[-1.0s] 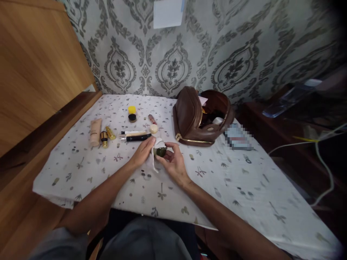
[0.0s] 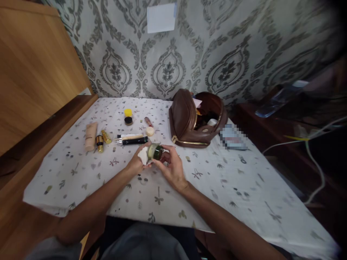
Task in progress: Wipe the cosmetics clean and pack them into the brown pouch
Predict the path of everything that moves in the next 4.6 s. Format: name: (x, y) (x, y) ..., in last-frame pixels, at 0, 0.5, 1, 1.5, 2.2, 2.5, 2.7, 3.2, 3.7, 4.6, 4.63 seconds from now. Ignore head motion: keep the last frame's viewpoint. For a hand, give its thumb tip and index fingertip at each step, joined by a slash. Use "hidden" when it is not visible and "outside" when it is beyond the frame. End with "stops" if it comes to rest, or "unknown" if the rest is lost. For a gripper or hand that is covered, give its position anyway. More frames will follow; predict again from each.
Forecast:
green jar with dark lid: (155, 152) (160, 152) (160, 154) (160, 158) (164, 160) (164, 160) (163, 159) (169, 153) (240, 119) (218, 130) (217, 130)
white wipe: (153, 163) (159, 167) (156, 165) (154, 165) (157, 166) (158, 161) (157, 171) (157, 159) (198, 156) (190, 152) (189, 152)
right hand: (152, 159)/(159, 148) (159, 158)/(161, 147) (163, 159)/(159, 148) (161, 160)/(158, 157) (160, 161)/(162, 160) (159, 161)/(156, 152) (159, 161)/(155, 149) (166, 160)/(168, 149) (237, 123)/(244, 112) unknown

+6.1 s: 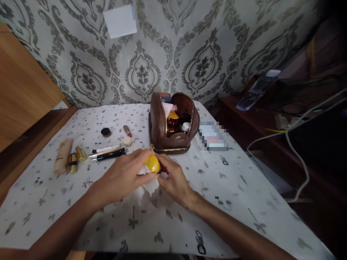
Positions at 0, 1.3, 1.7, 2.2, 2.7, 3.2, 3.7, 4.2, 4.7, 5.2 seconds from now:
white wipe: (146, 174) (145, 206) (133, 205) (141, 210) (136, 194) (127, 192) (151, 202) (141, 193) (134, 200) (144, 190)
jar with yellow lid: (153, 164) (152, 184) (146, 191) (148, 193) (144, 186) (142, 192) (150, 181) (147, 187) (143, 187) (149, 169)
left hand: (152, 170)/(154, 157) (146, 173)/(146, 183) (130, 159)/(133, 181) (143, 171)/(142, 175) (133, 174)/(146, 175) (135, 177)/(137, 174) (141, 203)/(151, 196) (141, 193)/(145, 185) (129, 178)/(132, 189) (135, 189)/(133, 172)
right hand: (151, 172)/(146, 157) (153, 188)/(149, 192) (150, 201)/(144, 191) (142, 220)/(140, 197) (143, 212)/(144, 190) (143, 217)/(145, 189) (147, 200)/(146, 180) (146, 197)/(143, 191) (142, 205)/(144, 189) (150, 187)/(155, 176)

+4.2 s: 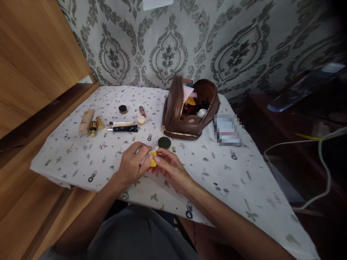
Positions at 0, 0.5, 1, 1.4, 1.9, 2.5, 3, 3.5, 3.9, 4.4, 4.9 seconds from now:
white wipe: (149, 156) (143, 159) (152, 154) (151, 153) (140, 149) (151, 158) (145, 167) (151, 165) (148, 159) stops
jar with yellow lid: (153, 159) (149, 158) (157, 145) (157, 152) (144, 160) (157, 148) (153, 158) (157, 154) stops
left hand: (150, 155)/(153, 152) (142, 142)/(142, 151) (145, 151)/(145, 138) (150, 146)/(155, 143) (146, 144)/(145, 147) (150, 147)/(151, 136) (147, 144)/(151, 151) (147, 145)/(155, 147) (155, 153)/(159, 146) (160, 156)/(161, 144) (156, 154)/(159, 143)
right hand: (153, 157)/(151, 155) (150, 162)/(152, 154) (158, 152)/(163, 146) (152, 161)/(158, 152) (148, 171)/(148, 157) (156, 156)/(160, 142) (150, 164)/(152, 151) (149, 162)/(153, 147) (154, 162)/(152, 147) (160, 151)/(156, 157) (153, 162)/(157, 151)

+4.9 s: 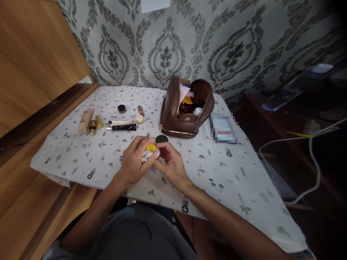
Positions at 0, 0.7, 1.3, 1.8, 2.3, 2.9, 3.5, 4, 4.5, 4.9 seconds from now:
white wipe: (147, 155) (138, 158) (154, 142) (174, 132) hidden hidden hidden hidden hidden hidden
jar with yellow lid: (152, 149) (146, 157) (165, 144) (199, 94) (188, 110) (184, 117) (183, 119) (182, 121) hidden hidden
left hand: (153, 150)/(156, 140) (147, 133)/(152, 146) (152, 136)/(161, 131) (178, 126)/(186, 119) (175, 127)/(185, 122) (177, 128)/(186, 122) (176, 130)/(185, 123) (174, 131)/(185, 121) (173, 130)/(186, 120) (174, 126)/(183, 120)
right hand: (150, 158)/(154, 148) (146, 165)/(149, 154) (157, 151)/(165, 137) (191, 99)/(198, 89) (187, 114)/(189, 113) (187, 118)/(189, 120) unknown

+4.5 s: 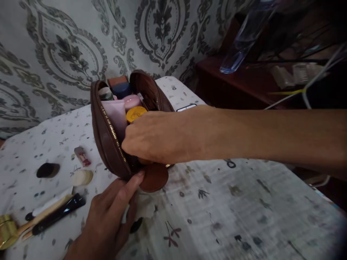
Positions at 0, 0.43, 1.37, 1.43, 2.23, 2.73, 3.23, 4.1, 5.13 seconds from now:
white wipe: hidden hidden outside outside outside (22, 257) outside outside outside
black tube with silver cap: (55, 215) (55, 215) (55, 215) (55, 215) (50, 219) (58, 220) (77, 228) (66, 258) (55, 259)
beige cosmetic tube: outside outside outside outside (10, 209) (9, 218) stops
small yellow-gold bottle: (7, 231) (7, 231) (7, 231) (7, 231) (26, 209) (35, 200) stops
left hand: (132, 197)/(141, 173) (128, 197)/(138, 171) outside outside outside outside/(31, 240) outside/(57, 237) outside/(53, 253) outside

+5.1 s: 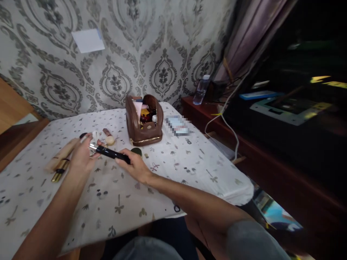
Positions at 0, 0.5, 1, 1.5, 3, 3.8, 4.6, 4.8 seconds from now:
white wipe: (93, 142) (111, 152) (96, 143) (111, 144) (112, 163) (103, 144) (92, 152) (92, 153)
black tube with silver cap: (110, 152) (118, 144) (121, 157) (123, 149) (128, 148) (118, 155) (119, 152) (123, 153)
left hand: (98, 133)/(95, 135) (117, 141)/(122, 140) (101, 137)/(103, 141) (119, 152)/(114, 134) (123, 161)/(125, 162) (101, 138)/(104, 130) (95, 139)/(102, 136) (97, 142)/(104, 138)
right hand: (117, 160)/(118, 158) (119, 153)/(118, 158) (115, 168)/(120, 162) (120, 161)/(119, 150) (131, 142)/(132, 146) (118, 162)/(123, 169) (120, 152)/(125, 166) (124, 147)/(119, 159)

